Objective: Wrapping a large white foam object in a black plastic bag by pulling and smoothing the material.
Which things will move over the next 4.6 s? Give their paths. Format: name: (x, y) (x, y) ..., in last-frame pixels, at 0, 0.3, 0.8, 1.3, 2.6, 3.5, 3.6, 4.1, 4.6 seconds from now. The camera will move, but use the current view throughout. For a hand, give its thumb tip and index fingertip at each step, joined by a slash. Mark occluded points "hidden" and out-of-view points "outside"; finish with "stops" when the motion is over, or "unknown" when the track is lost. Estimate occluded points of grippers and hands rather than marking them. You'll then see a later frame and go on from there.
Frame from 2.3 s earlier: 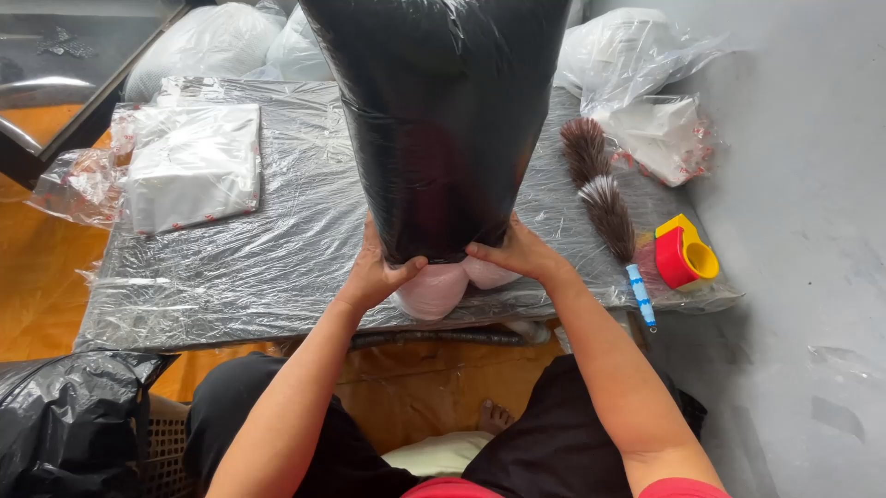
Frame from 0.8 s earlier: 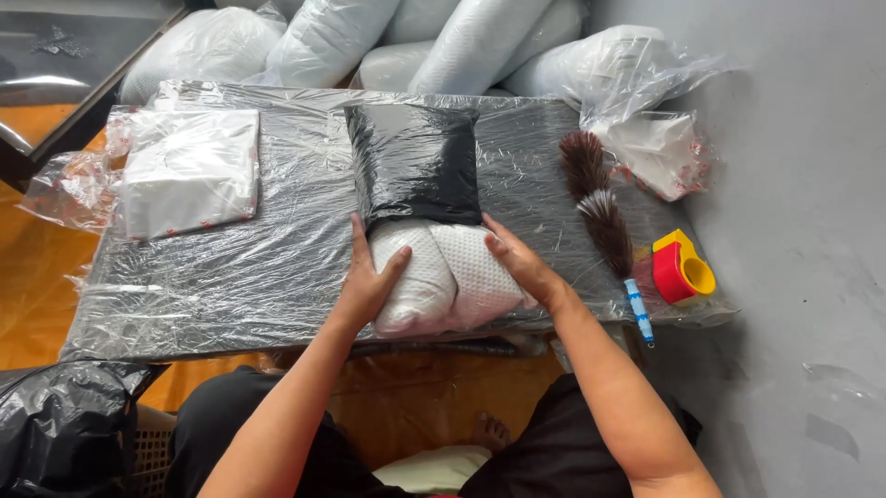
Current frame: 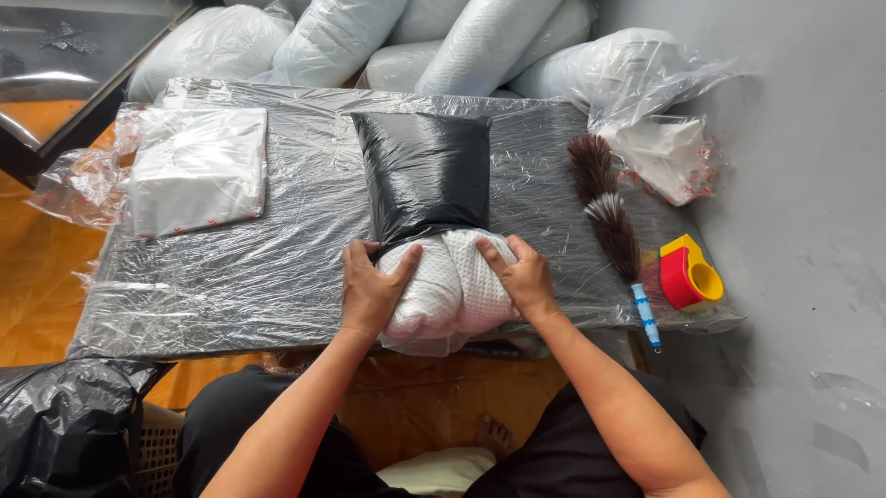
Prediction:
white foam bundle: (443, 286) (445, 288) (444, 290) (451, 285) (448, 283) (421, 293) (415, 292) (394, 287) (396, 294)
black plastic bag: (426, 174) (425, 172) (431, 175) (423, 175) (436, 171) (413, 172) (409, 166) (389, 162) (397, 183)
left hand: (422, 251)/(378, 251) (424, 251)/(409, 220) (428, 253)/(383, 219) (417, 259)/(367, 241) (406, 261)/(419, 242) (420, 276)/(371, 265) (404, 274)/(360, 263) (365, 266)/(349, 254) (395, 287)/(370, 241)
right hand: (481, 244)/(495, 259) (460, 261)/(463, 209) (465, 255)/(469, 218) (493, 224)/(471, 237) (472, 243)/(487, 227) (450, 256)/(446, 254) (455, 254)/(468, 230) (401, 290)/(439, 232) (398, 289)/(401, 252)

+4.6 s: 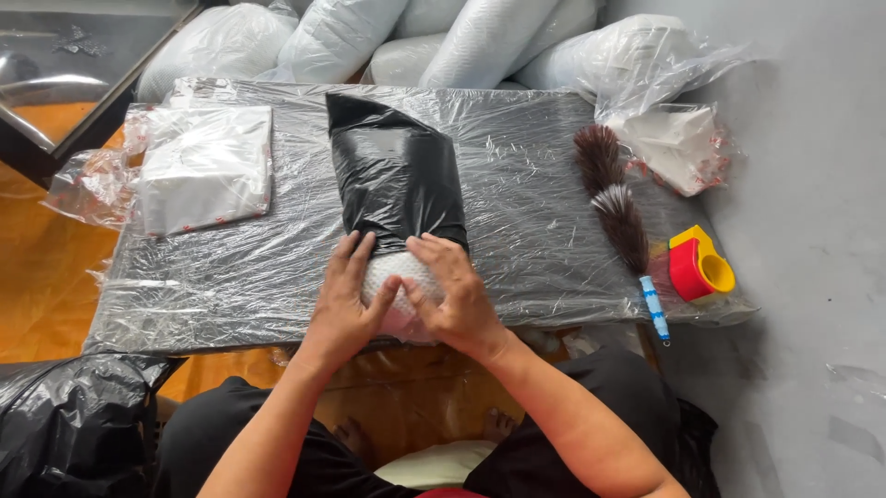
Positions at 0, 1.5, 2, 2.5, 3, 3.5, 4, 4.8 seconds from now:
white foam bundle: (400, 288) (402, 301) (387, 296) (384, 292) (416, 292) (417, 299) (417, 304) (406, 306)
black plastic bag: (399, 177) (381, 192) (369, 195) (370, 191) (400, 193) (400, 194) (400, 194) (389, 198)
left hand: (399, 281)/(374, 235) (376, 272)/(353, 263) (379, 297)/(307, 252) (373, 282)/(316, 266) (409, 280)/(340, 253) (407, 274)/(385, 253) (400, 274)/(384, 263) (373, 239)/(354, 256)
right hand: (401, 283)/(404, 246) (428, 274)/(431, 271) (409, 314)/(442, 230) (403, 290)/(437, 238) (439, 285)/(464, 245) (431, 284)/(437, 256) (436, 282)/(438, 266) (418, 219)/(448, 226)

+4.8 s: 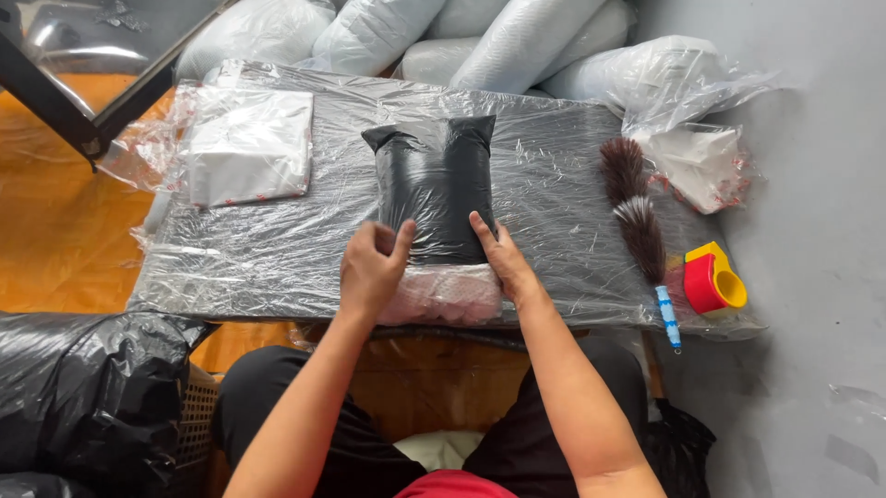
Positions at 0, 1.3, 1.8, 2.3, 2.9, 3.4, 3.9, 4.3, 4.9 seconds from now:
white foam bundle: (440, 293) (468, 331) (474, 324) (482, 286) (447, 293) (450, 290) (441, 264) (438, 270) (445, 272)
black plastic bag: (433, 190) (471, 201) (472, 193) (474, 174) (419, 197) (405, 201) (444, 179) (441, 179) (449, 180)
left hand: (417, 226)/(394, 241) (451, 311)/(415, 239) (449, 267)/(415, 242) (440, 256)/(474, 260) (416, 294)/(366, 266) (486, 339)/(404, 270) (458, 296)/(385, 256) (466, 296)/(383, 259) (476, 293)/(399, 255)
right hand: (462, 211)/(482, 222) (499, 300)/(529, 235) (508, 258)/(523, 239) (473, 258)/(538, 199) (458, 297)/(454, 281) (494, 260)/(487, 260) (464, 296)/(484, 254) (469, 310)/(477, 270) (474, 238)/(476, 236)

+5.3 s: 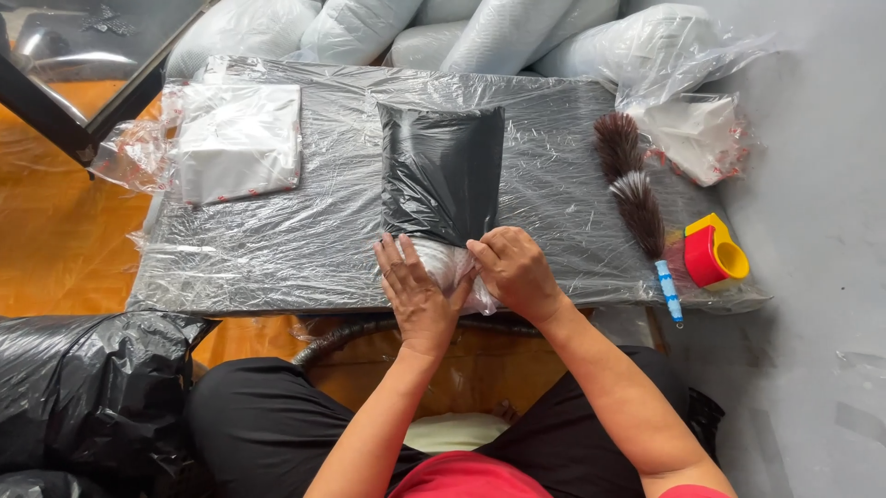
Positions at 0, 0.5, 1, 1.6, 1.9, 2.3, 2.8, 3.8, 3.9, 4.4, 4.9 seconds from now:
white foam bundle: (440, 267) (449, 271) (449, 275) (447, 275) (448, 276) (458, 276) (477, 279) (491, 283) (492, 282) (457, 271) (425, 269)
black plastic bag: (440, 173) (452, 165) (453, 171) (443, 179) (437, 178) (447, 179) (475, 177) (494, 158) (494, 164) (446, 175) (427, 170)
left hand: (474, 277)/(400, 237) (484, 279)/(423, 240) (475, 280)/(431, 234) (468, 270)/(397, 242) (460, 270)/(391, 241) (476, 273)/(407, 241) (504, 275)/(464, 236) (506, 260)/(500, 225) (503, 261)/(495, 226) (471, 264)/(410, 235) (451, 275)/(369, 245)
right hand: (473, 253)/(472, 247) (462, 234)/(455, 232) (468, 256)/(462, 254) (470, 282)/(490, 251) (480, 280)/(510, 240) (476, 281)/(507, 249) (522, 266)/(545, 240) (447, 262)/(457, 225) (445, 268)/(464, 227) (497, 271)/(517, 242) (444, 266)/(483, 233)

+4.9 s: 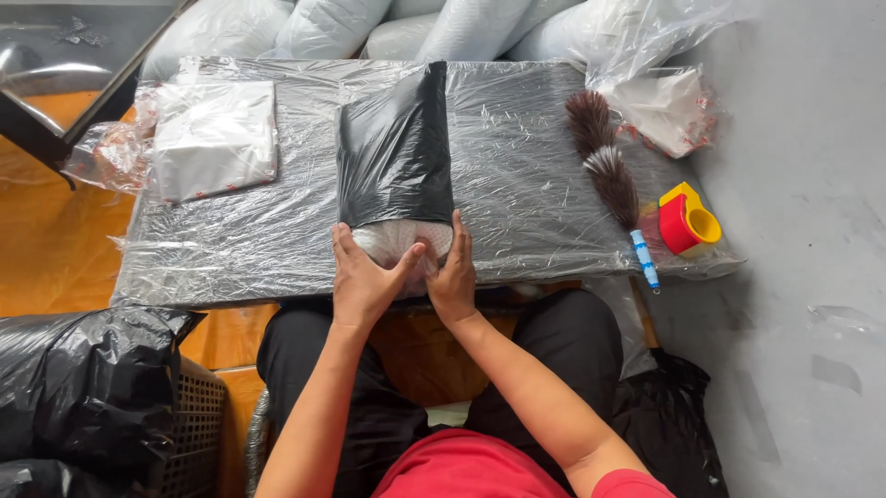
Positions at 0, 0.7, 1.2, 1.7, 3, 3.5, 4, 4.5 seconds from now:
white foam bundle: (401, 246) (427, 260) (431, 260) (430, 257) (440, 261) (453, 270) (420, 255) (407, 262)
black plastic bag: (396, 149) (421, 149) (426, 146) (427, 145) (450, 152) (451, 195) (438, 203) (428, 213)
crumpled black plastic bag: hidden hidden hidden hidden hidden (683, 414) (683, 414) (671, 433)
left hand: (425, 248)/(345, 226) (419, 244)/(362, 230) (457, 245)/(377, 228) (452, 240)/(378, 225) (464, 261)/(390, 226) (443, 248)/(392, 232) (408, 228)/(364, 264) (390, 231)/(360, 271)
right hand: (421, 243)/(456, 208) (424, 247)/(445, 214) (446, 280)/(468, 236) (456, 264)/(464, 234) (462, 274)/(494, 236) (656, 371)/(653, 365) (669, 471)/(677, 481) (635, 468)/(656, 462)

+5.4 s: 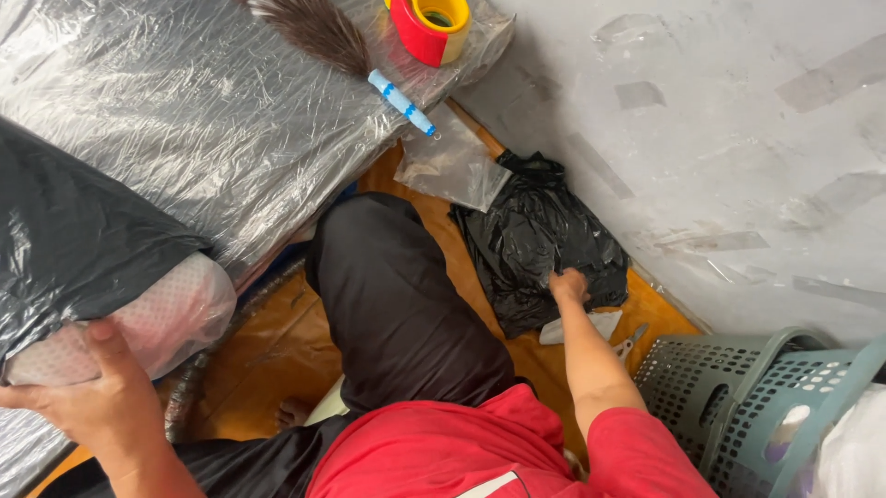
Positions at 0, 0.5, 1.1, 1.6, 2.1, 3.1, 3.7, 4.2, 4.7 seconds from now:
white foam bundle: (145, 325) (140, 333) hidden hidden hidden (14, 347) stops
black plastic bag: (76, 242) outside outside outside outside outside stops
crumpled black plastic bag: (547, 242) (564, 168) (85, 355) (85, 315) (144, 319) (45, 435) (193, 416) (196, 414) (232, 393)
left hand: (99, 318)/outside (118, 314)/outside (151, 352)/(16, 361) (80, 337)/(36, 338) (78, 329)/(38, 327) outside (27, 433)/(77, 378) (108, 381)/(131, 359) (149, 380)/(149, 360)
right hand: (554, 270)/(565, 271) (558, 219)/(567, 226) (232, 417)/(243, 400) (232, 414)/(244, 381) (92, 227)/(57, 162) (181, 348)/(176, 342) (227, 241)/(232, 239) (264, 242)/(262, 238) (305, 185)/(290, 188)

